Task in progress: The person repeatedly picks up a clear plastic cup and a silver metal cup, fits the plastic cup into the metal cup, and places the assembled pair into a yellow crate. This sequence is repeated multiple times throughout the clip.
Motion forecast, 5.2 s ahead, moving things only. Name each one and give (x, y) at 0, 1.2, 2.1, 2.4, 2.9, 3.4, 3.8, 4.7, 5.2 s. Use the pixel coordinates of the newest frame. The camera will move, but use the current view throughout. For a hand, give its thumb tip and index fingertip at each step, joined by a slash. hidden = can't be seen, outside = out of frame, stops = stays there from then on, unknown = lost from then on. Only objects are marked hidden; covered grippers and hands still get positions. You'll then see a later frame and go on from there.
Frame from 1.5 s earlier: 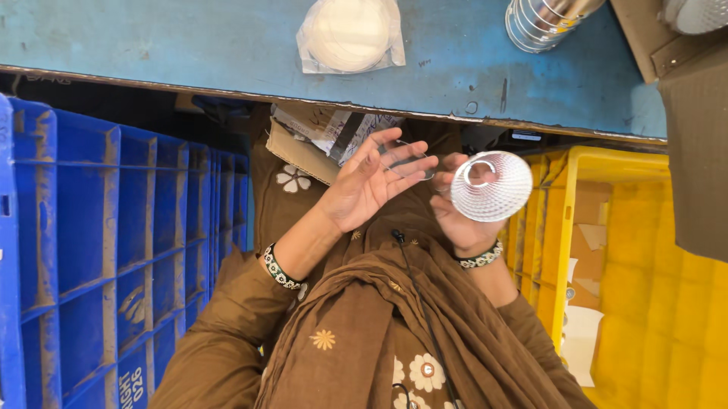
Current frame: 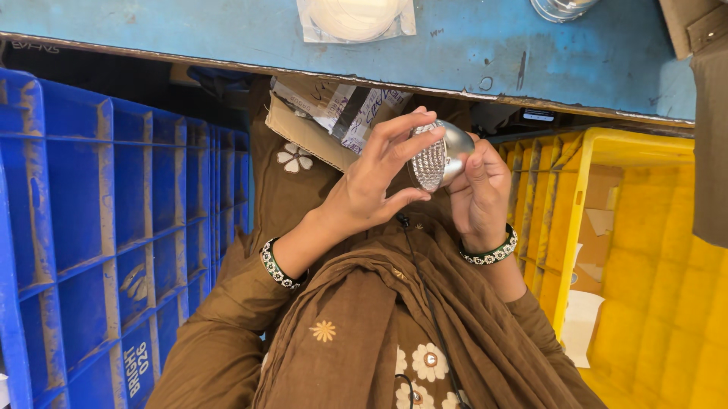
silver metal reflector cup: (441, 155) (440, 158) (437, 159) (428, 154) (436, 139) (430, 140) (432, 144) (430, 158) (425, 155)
clear plastic disc: (427, 157) (425, 159) (424, 159) (427, 157) (440, 153) (432, 144) (432, 144) (447, 153) (442, 151)
left hand: (431, 197)/(439, 133) (431, 196)/(442, 137) (431, 194)/(442, 138) (419, 172)/(451, 137) (417, 171)/(409, 114) (417, 166)/(404, 109) (393, 143)/(408, 115) (416, 156)/(425, 132) (414, 154)/(420, 130)
right hand: (478, 155)/(466, 163) (476, 154)/(462, 164) (473, 153)/(464, 152) (421, 170)/(450, 125) (446, 161)/(455, 139) (415, 170)/(471, 114) (413, 180)/(461, 115) (460, 175)/(438, 122) (452, 173)/(440, 120)

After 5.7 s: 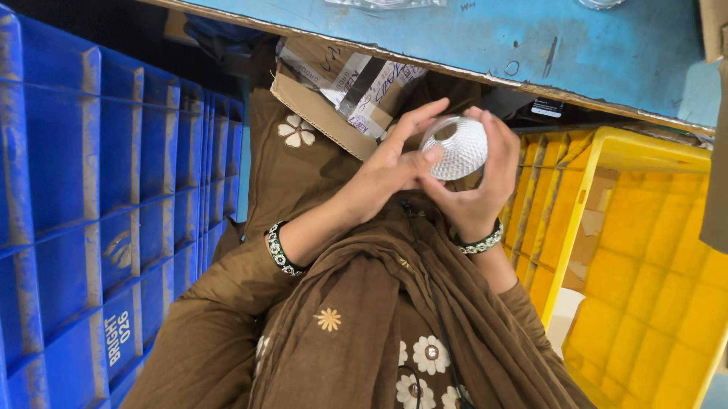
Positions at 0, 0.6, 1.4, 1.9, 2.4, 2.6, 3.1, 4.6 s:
silver metal reflector cup: (455, 148) (439, 137) (434, 141) (435, 139) (435, 141) (435, 142) (427, 143) (455, 149)
clear plastic disc: (455, 149) (438, 137) (427, 142) (428, 139) (426, 141) (425, 142) (425, 144) (453, 158)
left hand: (432, 154)/(443, 108) (428, 144)/(418, 85) (430, 187)/(451, 119) (430, 184)/(451, 121) (429, 188)/(451, 122) (430, 190)/(451, 122) (423, 179)/(453, 134) (436, 162)/(439, 122)
right hand: (423, 163)/(485, 112) (468, 159)/(448, 142) (461, 154)/(435, 139) (459, 150)/(437, 142) (459, 153)/(434, 142) (457, 154)/(435, 146) (437, 176)/(466, 123) (481, 160)/(492, 147)

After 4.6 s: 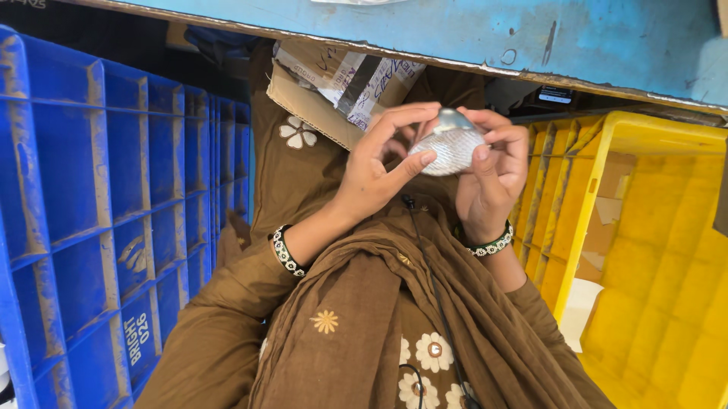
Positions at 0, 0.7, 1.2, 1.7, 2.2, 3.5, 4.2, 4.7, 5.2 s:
silver metal reflector cup: (449, 143) (428, 166) (461, 176) (594, 255) hidden hidden hidden hidden hidden
clear plastic disc: (448, 152) (427, 176) (462, 178) (594, 255) hidden hidden hidden hidden hidden
silver metal reflector cup: hidden hidden hidden hidden outside outside (529, 134) (455, 138) (434, 142)
clear plastic disc: hidden hidden hidden hidden hidden hidden (420, 155) (394, 149) (412, 144)
left hand: (430, 157)/(431, 117) (430, 173)/(436, 144) (451, 178)/(463, 128) (451, 173)/(466, 150) (388, 27)/outside (383, 9)/outside (401, 184)/(412, 124) (407, 194)/(407, 107) (415, 199)/(417, 114)
right hand: (477, 153)/(488, 139) (446, 168)/(456, 156) (481, 168)/(468, 145) (614, 246)/(607, 249) (620, 235)/(609, 246) outside (539, 145)/(512, 148) (498, 155)/(474, 145) (448, 178)/(459, 159)

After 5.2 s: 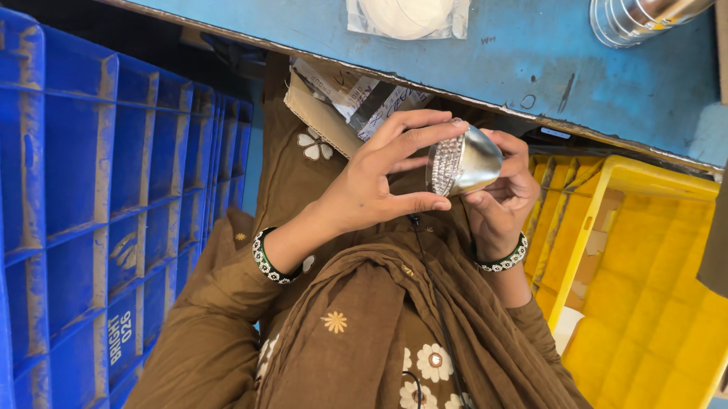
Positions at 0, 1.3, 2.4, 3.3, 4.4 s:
silver metal reflector cup: (466, 159) (463, 165) (461, 167) (446, 159) (566, 281)
clear plastic disc: (444, 159) (441, 167) (454, 181) (446, 175) (563, 281)
left hand: (445, 212)/(458, 132) (442, 216)/(459, 135) (439, 186)/(457, 133) (445, 177)/(461, 142) (473, 226)/(492, 191)
right hand: (473, 194)/(482, 177) (466, 197)/(478, 181) (457, 194)/(475, 157) (471, 187)/(489, 158) (578, 281)/(584, 279)

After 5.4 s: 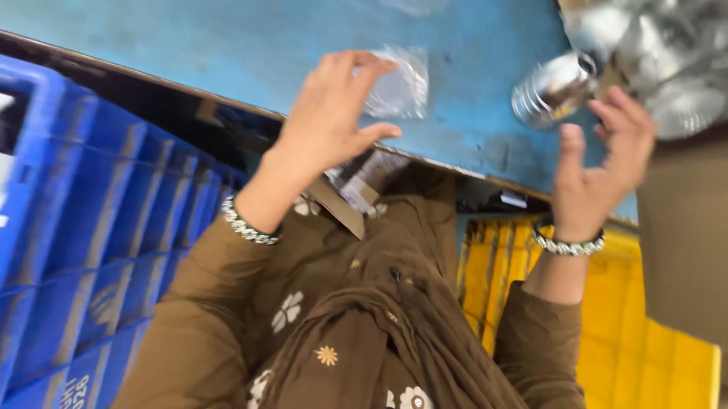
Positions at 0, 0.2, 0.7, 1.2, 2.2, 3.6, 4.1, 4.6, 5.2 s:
silver metal reflector cup: (562, 84) (562, 84) (567, 80) (574, 78) (460, 204) (431, 200) (447, 203) (446, 211) (432, 210)
clear plastic disc: hidden hidden hidden (441, 170) (438, 203) (430, 200) (446, 212) (445, 222) (432, 220)
left hand: (396, 132)/(392, 66) (404, 121)/(398, 43) (408, 111)/(417, 44) (436, 191)/(455, 121) (429, 243)/(443, 179) (422, 224)/(459, 192) (431, 225)/(435, 175) (428, 230)/(443, 180) (428, 217)/(439, 192)
right hand: (564, 130)/(585, 112) (549, 113)/(568, 93) (572, 95)/(591, 78) (584, 92)/(605, 87) (471, 218)/(478, 218) (432, 213)/(447, 173) (451, 213)/(463, 187) (447, 219)/(452, 210) (445, 228)/(456, 202)

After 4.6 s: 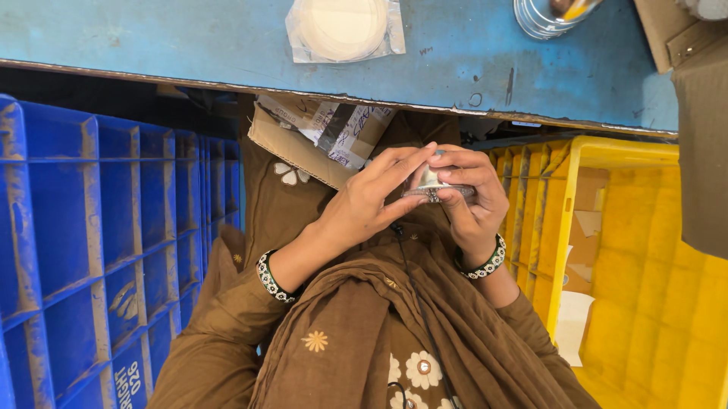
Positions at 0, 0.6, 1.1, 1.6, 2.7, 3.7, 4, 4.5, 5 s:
silver metal reflector cup: (438, 180) (421, 183) (432, 196) (631, 264) hidden hidden hidden hidden hidden
clear plastic disc: (438, 193) (421, 194) (432, 204) (631, 264) hidden hidden hidden hidden hidden
silver metal reflector cup: (560, 6) (560, 6) (560, 6) (560, 6) (560, 6) (581, 103) (524, 125) (461, 143) (454, 152)
clear plastic disc: hidden hidden hidden hidden hidden (415, 113) (422, 134) (427, 153) (431, 154)
left hand: (421, 202)/(431, 143) (418, 190)/(426, 160) (428, 198)/(437, 170) (470, 206)/(477, 152) (363, 83)/outside (408, 162)/(423, 33) (424, 185)/(423, 58) (431, 201)/(433, 123) (426, 206)/(426, 123)
right hand: (440, 190)/(445, 177) (438, 202)/(449, 167) (444, 206)/(457, 165) (626, 263)/(639, 261) (585, 147)/(595, 147) (615, 138)/(593, 87) (555, 156)/(517, 133) (474, 177)/(484, 159) (469, 186)/(478, 165)

